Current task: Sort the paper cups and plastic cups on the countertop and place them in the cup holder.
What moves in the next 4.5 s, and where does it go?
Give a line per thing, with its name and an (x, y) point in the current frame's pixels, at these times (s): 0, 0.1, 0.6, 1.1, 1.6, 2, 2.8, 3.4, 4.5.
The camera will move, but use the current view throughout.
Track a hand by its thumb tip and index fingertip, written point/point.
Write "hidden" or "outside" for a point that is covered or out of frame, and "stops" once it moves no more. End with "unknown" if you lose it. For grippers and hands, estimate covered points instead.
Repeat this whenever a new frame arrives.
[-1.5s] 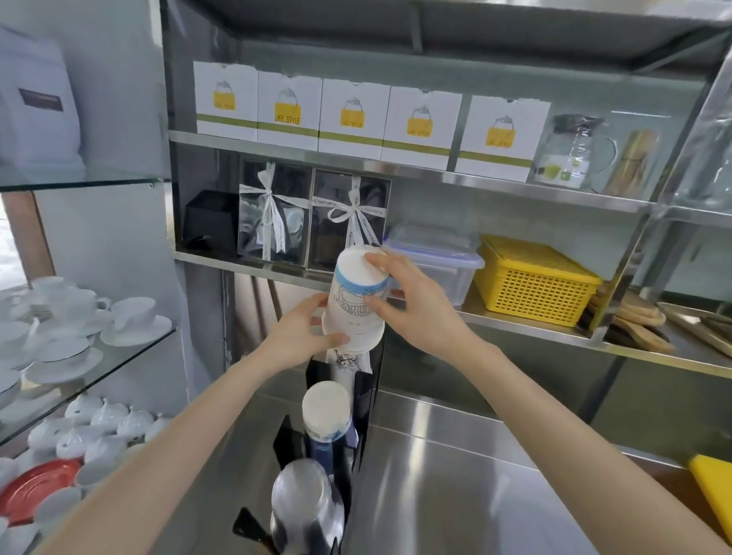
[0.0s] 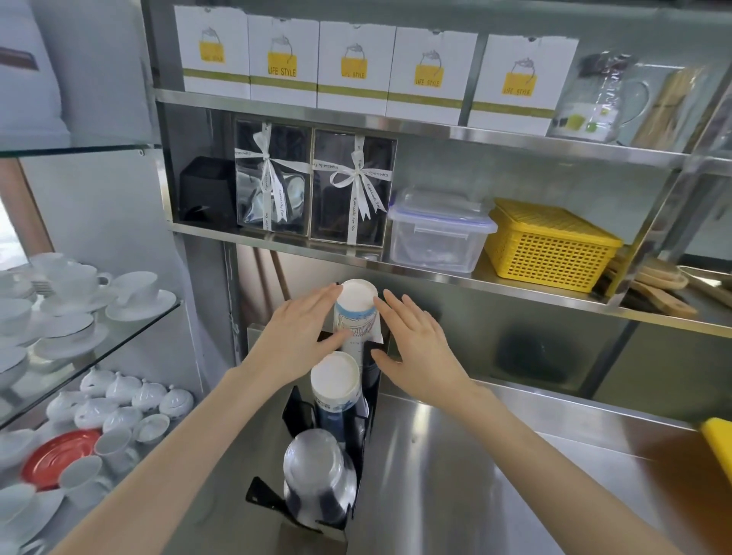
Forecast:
clear plastic cup stack: hidden hidden outside outside outside outside outside outside (310, 481)
left hand: (354, 331)/(343, 284) (359, 344)/(345, 290) outside/(394, 422) outside outside outside outside outside/(347, 500) (306, 495)/(292, 414)
right hand: (373, 344)/(376, 290) (381, 360)/(386, 300) (472, 546)/(477, 446) outside outside outside outside outside/(432, 459) (306, 505)/(339, 411)

